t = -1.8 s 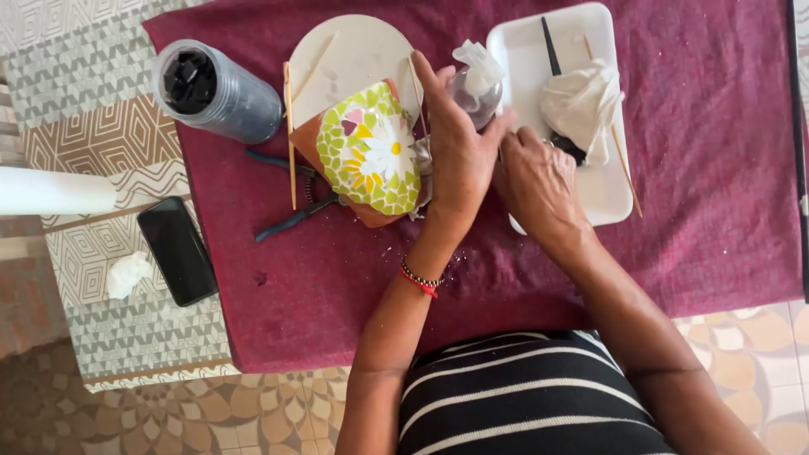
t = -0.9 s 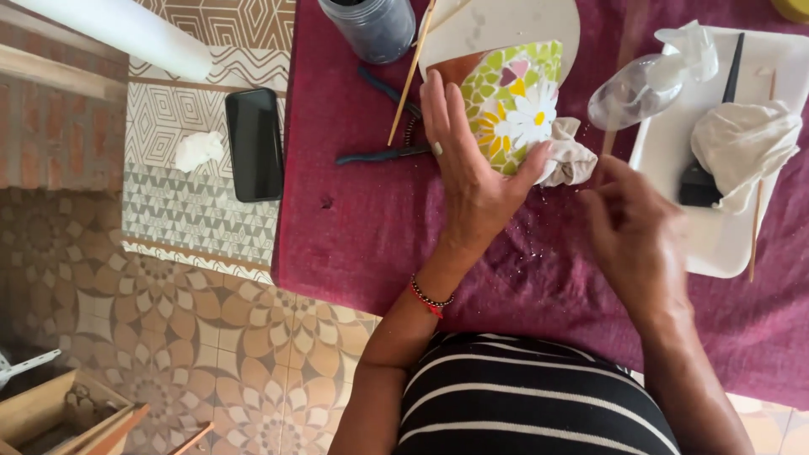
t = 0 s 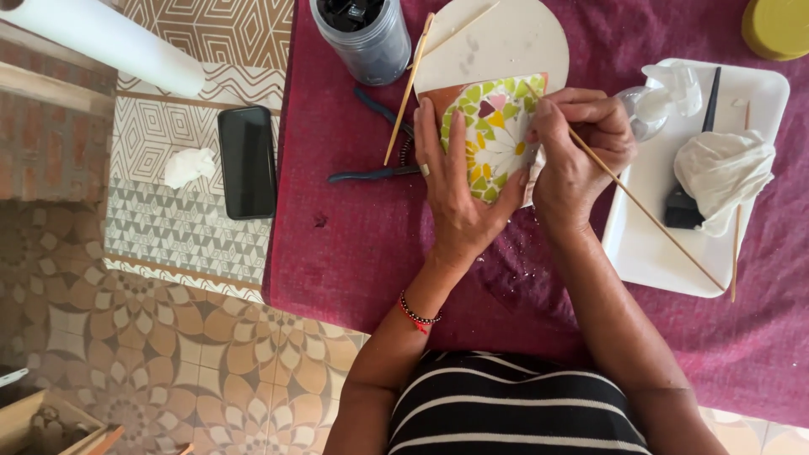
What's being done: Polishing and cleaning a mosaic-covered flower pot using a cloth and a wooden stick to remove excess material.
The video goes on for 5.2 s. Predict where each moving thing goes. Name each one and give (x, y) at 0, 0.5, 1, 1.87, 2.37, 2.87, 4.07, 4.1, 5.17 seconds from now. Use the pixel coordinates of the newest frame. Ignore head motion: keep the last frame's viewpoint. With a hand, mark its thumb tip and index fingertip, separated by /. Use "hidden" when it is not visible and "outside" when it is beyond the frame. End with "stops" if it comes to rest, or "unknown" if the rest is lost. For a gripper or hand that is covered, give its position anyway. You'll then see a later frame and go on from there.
mosaic-covered terracotta flower pot: (488, 133) (493, 129) (492, 129) (495, 131) (507, 134) (507, 124) (529, 142) (527, 141) (502, 134)
long thin wooden stick: (624, 188) (627, 200) (631, 189) (743, 201) (674, 218) (626, 230) stops
large white cloth: (723, 174) (723, 174) (723, 174) (723, 174) (722, 164) (794, 178) (700, 160) (705, 163) (716, 162)
left hand: (523, 169)/(457, 114) (525, 168)/(458, 113) (528, 170)/(456, 113) (523, 180)/(550, 160) (575, 198)/(587, 179) (573, 178)/(578, 167) (550, 116)/(516, 90) (541, 106)/(503, 79) (471, 98)/(451, 59)
right hand: (543, 102)/(562, 130) (537, 119)/(553, 140) (533, 115)/(546, 129) (661, 187)/(698, 183) (696, 190)/(702, 174) outside (654, 177)/(664, 158) (646, 175)/(652, 163) (689, 189)/(691, 169)

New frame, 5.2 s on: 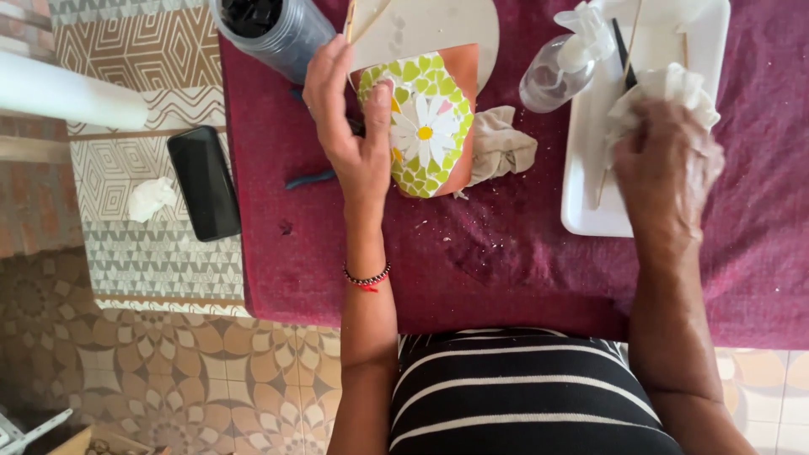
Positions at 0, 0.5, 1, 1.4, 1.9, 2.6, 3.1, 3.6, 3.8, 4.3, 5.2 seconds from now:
mosaic-covered terracotta flower pot: (420, 119) (409, 129) (419, 103) (411, 101) (440, 108) (412, 120) (422, 114) stops
long thin wooden stick: (617, 114) (617, 114) (630, 99) (643, 86) (591, 173) (565, 200) (579, 197) (580, 194) (569, 192) (583, 194) (580, 191)
left hand: (380, 88)/(348, 53) (456, 218)/(371, 131) (439, 155)/(384, 51) (420, 123)/(380, 65) (496, 153)/(415, 79) (417, 158)/(379, 116) (421, 157)/(382, 112) stops
right hand: (639, 135)/(637, 114) (598, 164)/(610, 136) (602, 182)/(606, 148) (624, 171)/(627, 141) (545, 145)/(553, 152) (476, 147)/(493, 158) (476, 154)/(488, 163) (480, 151)/(493, 161) (481, 144)/(492, 149) (478, 150)/(493, 163) (474, 156)/(493, 165)

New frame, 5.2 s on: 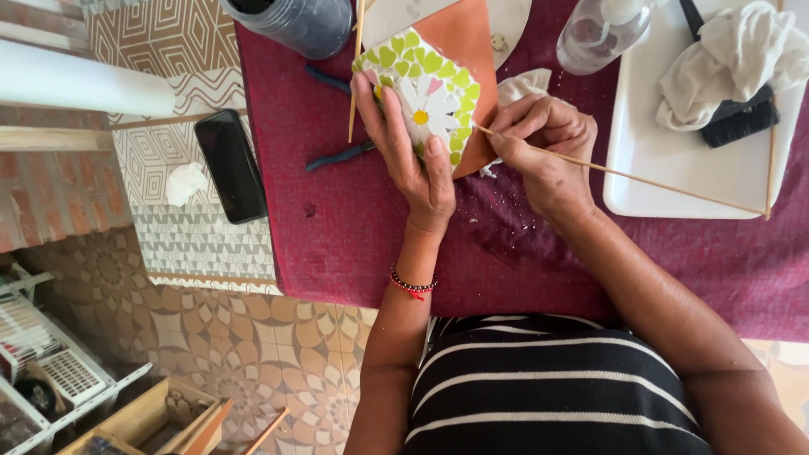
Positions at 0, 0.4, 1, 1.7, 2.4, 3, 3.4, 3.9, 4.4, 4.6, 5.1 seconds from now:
mosaic-covered terracotta flower pot: (429, 91) (430, 89) (433, 85) (440, 85) (444, 85) (435, 85) (410, 98) (399, 104) stops
long thin wooden stick: (617, 172) (612, 165) (612, 146) (614, 152) (617, 150) (618, 179) (600, 164) (584, 151) (593, 159) stops
left hand: (431, 140)/(386, 91) (431, 139)/(388, 89) (432, 137)/(387, 87) (443, 136)/(391, 86) (443, 136)/(391, 84) (437, 136)/(387, 84) (417, 141)/(373, 95) stops
right hand: (493, 133)/(514, 144) (497, 129)/(516, 141) (502, 113)/(516, 123) (503, 105)/(519, 114) (501, 100)/(517, 105) (491, 111)/(509, 112) (471, 109)/(486, 120) (463, 94)/(480, 110) (473, 103)/(492, 118) (474, 112)/(489, 125) (470, 111)/(487, 128)

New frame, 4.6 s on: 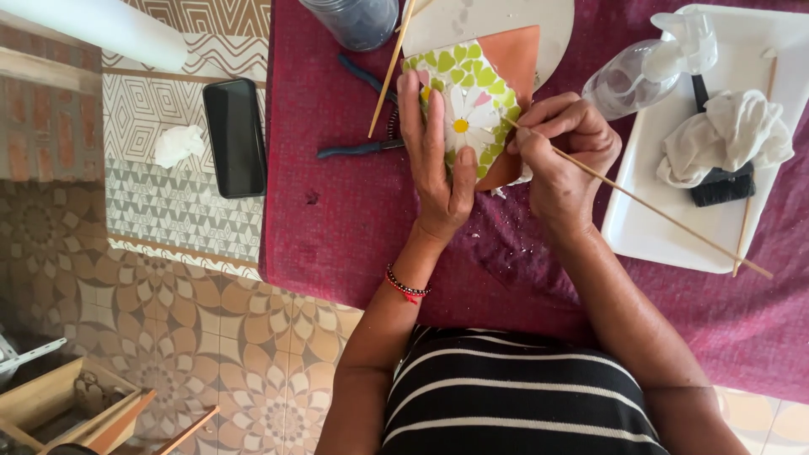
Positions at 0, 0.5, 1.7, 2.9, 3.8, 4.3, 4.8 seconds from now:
mosaic-covered terracotta flower pot: (471, 104) (472, 103) (468, 106) (457, 114) (440, 115) (420, 122) (420, 122)
long thin wooden stick: (636, 197) (633, 194) (614, 219) (576, 219) (563, 166) (612, 289) (633, 199)
left hand: (463, 148)/(434, 95) (463, 148)/(433, 95) (462, 152)/(432, 95) (458, 152)/(428, 99) (480, 155)/(477, 144) (438, 216)/(457, 232) (421, 230)/(433, 254)
right hand: (523, 129)/(538, 144) (520, 127)/(536, 146) (515, 126)/(529, 145) (493, 123)/(508, 147) (492, 155)/(523, 164) (508, 249)/(501, 236) (631, 210)/(646, 204)

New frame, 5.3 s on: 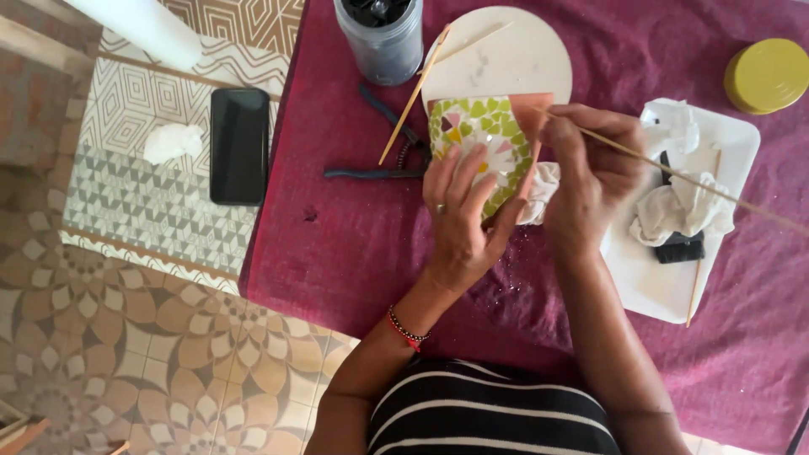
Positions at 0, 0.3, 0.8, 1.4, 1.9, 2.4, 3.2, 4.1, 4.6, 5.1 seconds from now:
mosaic-covered terracotta flower pot: (487, 149) (484, 149) (489, 146) (497, 146) (500, 145) (507, 146) (517, 154) (518, 153) (526, 154) (539, 155)
long thin wooden stick: (670, 171) (660, 134) (656, 164) (672, 167) (674, 188) (654, 241) (595, 310) (608, 294) (620, 304) (629, 302)
left hand: (519, 194)/(495, 180) (532, 196)/(505, 156) (526, 196)/(501, 156) (531, 197)/(505, 156) (533, 198)/(505, 154) (536, 202)/(508, 155) (505, 200)/(502, 158) (505, 203)/(504, 160) (505, 204)/(505, 156) (491, 193)/(490, 151)
right hand: (561, 118)/(572, 121) (537, 98)/(554, 101) (543, 123)/(556, 126) (550, 121)/(566, 120) (558, 143)/(570, 143) (555, 176)/(571, 179) (541, 212)/(546, 224) (550, 197)/(551, 218) (533, 235)/(546, 236) (579, 218)/(589, 233)

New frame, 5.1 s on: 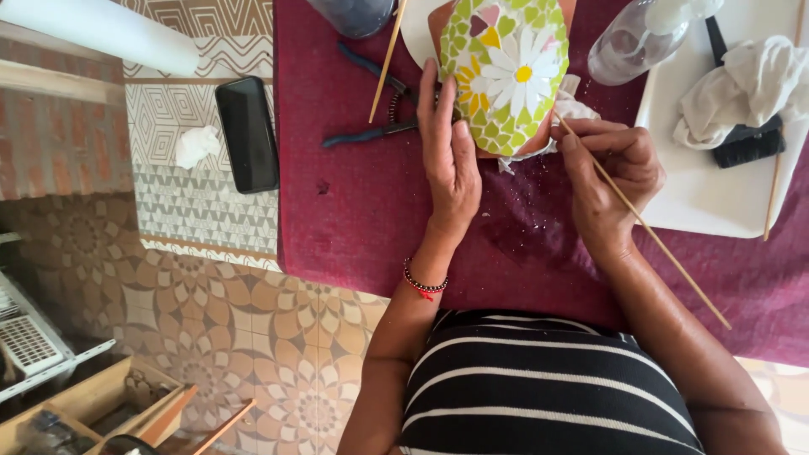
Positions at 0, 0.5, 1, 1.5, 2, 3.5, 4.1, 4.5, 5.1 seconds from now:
mosaic-covered terracotta flower pot: (503, 71) (501, 75) (500, 76) (501, 75) (499, 76) (494, 72) (493, 75) (490, 77) (485, 72)
long thin wooden stick: (641, 221) (625, 235) (628, 213) (637, 230) (635, 227) (630, 229) (601, 235) (600, 231) (597, 219)
left hand: (460, 127)/(448, 80) (538, 148)/(447, 82) (538, 146)/(444, 83) (538, 147)/(446, 81) (539, 145)/(447, 81) (532, 142)/(440, 83) (527, 145)/(441, 83) (527, 153)/(440, 85) (524, 136)/(437, 85)
right hand: (571, 134)/(584, 149) (549, 149)/(565, 173) (540, 138)/(554, 159) (541, 146)/(558, 170) (543, 148)/(557, 171) (528, 151)/(539, 169) (516, 156)/(531, 177) (511, 156)/(527, 179) (514, 125)/(522, 148)

